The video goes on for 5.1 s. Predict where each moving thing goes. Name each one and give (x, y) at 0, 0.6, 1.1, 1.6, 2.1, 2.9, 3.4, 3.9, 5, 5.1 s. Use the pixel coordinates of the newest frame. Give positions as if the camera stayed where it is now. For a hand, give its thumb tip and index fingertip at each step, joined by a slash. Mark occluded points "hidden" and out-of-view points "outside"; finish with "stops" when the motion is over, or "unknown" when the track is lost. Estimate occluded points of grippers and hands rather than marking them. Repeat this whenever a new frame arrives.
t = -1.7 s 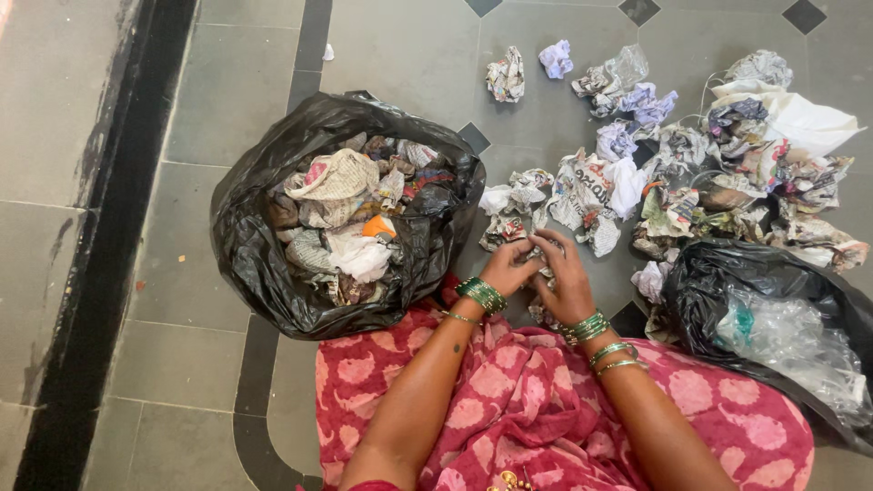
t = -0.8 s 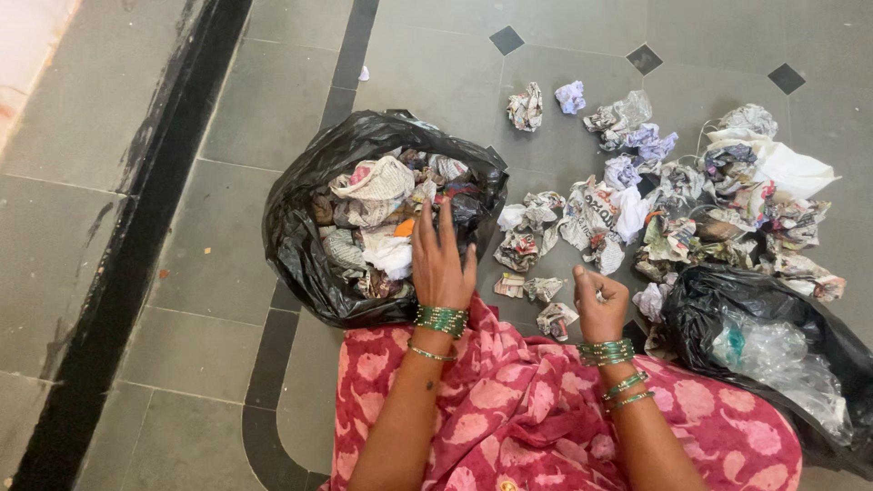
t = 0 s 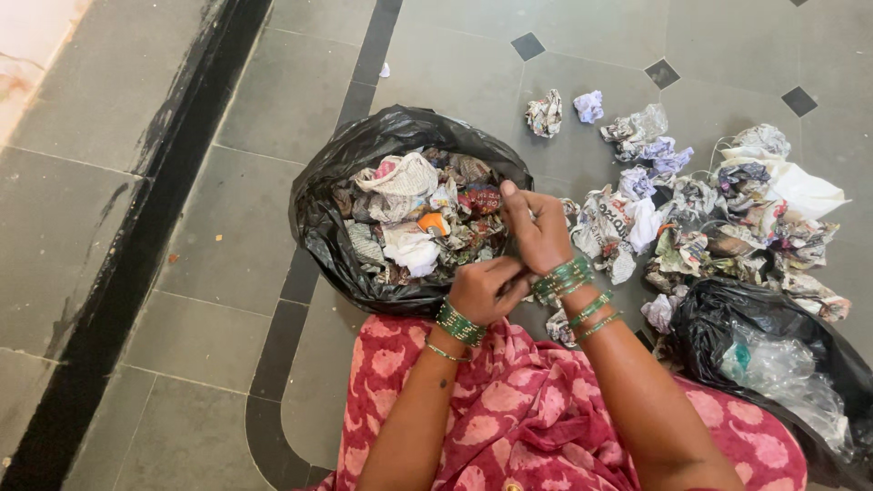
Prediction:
crumpled white paper: (644, 222) (644, 222) (644, 222) (644, 222) (644, 222) (586, 264) (572, 281) (586, 278) (570, 275) (568, 273)
left hand: (528, 276)/(520, 268) (427, 236)/(407, 202) (428, 239)/(405, 207) (439, 226)/(440, 195) (585, 325)/(597, 286) (565, 282)/(561, 269) (563, 287)/(545, 274) (557, 275)/(561, 260) (570, 288)/(571, 277) (563, 287)/(564, 278)
right hand: (508, 189)/(517, 227) (427, 240)/(411, 185) (425, 240)/(408, 190) (476, 255)/(472, 194) (609, 286)/(607, 259) (592, 312)/(596, 284) (575, 302)/(598, 275) (614, 292)/(610, 274) (574, 310)/(587, 278) (573, 305)/(585, 272)

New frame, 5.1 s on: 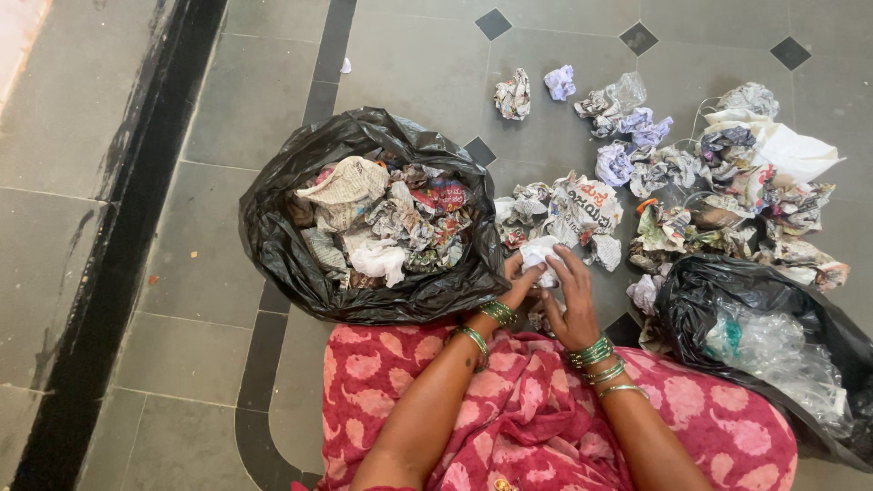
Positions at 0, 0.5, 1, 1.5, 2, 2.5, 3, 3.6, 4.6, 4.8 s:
crumpled white paper: (540, 258) (550, 270) (564, 276) (567, 276) (471, 225) (415, 222) (415, 227) (434, 221) stops
left hand: (542, 270)/(544, 261) (551, 274)/(557, 274) (562, 286)/(564, 273) (553, 297)/(554, 277) (430, 257)/(421, 214) (388, 243)/(369, 186) (387, 240)/(367, 189) (437, 224)/(411, 165) (536, 309)/(540, 289) (532, 288)/(535, 272)
right hand: (545, 291)/(552, 257) (557, 280)/(551, 258) (569, 283)/(566, 263) (569, 291)/(555, 260) (466, 236)/(489, 206) (424, 235)/(415, 214) (428, 252)/(415, 212) (519, 263)/(513, 236) (570, 281)/(567, 258) (575, 274)/(574, 253)

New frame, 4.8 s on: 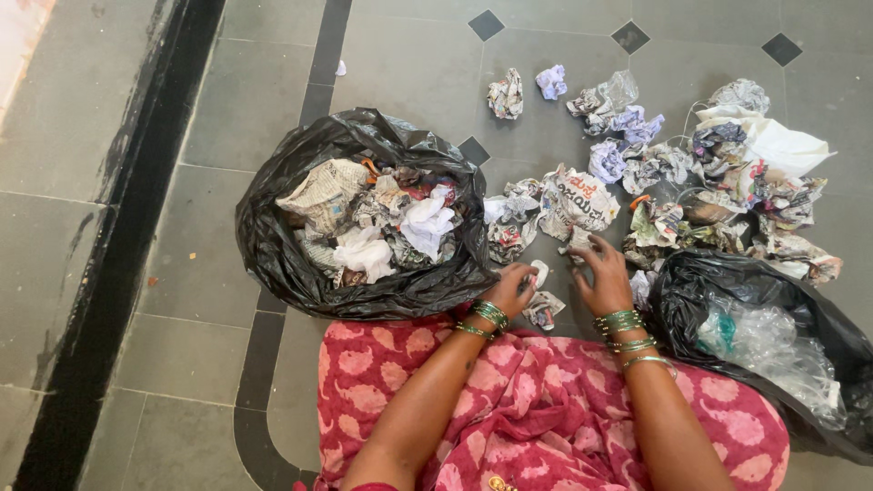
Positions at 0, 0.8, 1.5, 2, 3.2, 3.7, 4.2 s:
small newspaper scrap: (536, 274) (544, 270) (537, 271) (553, 263) (543, 272) (548, 284) (549, 283)
left hand: (531, 287)/(534, 271) (544, 280)/(534, 250) (532, 273)/(516, 260) (522, 277)/(508, 249) (543, 275)/(544, 259) (530, 275)/(528, 261) (534, 275)/(539, 276)
right hand: (573, 272)/(571, 251) (553, 277)/(552, 268) (550, 276)/(547, 269) (588, 255)/(581, 257) (550, 281)/(550, 267) (548, 286)/(538, 265) (556, 269)/(542, 265)

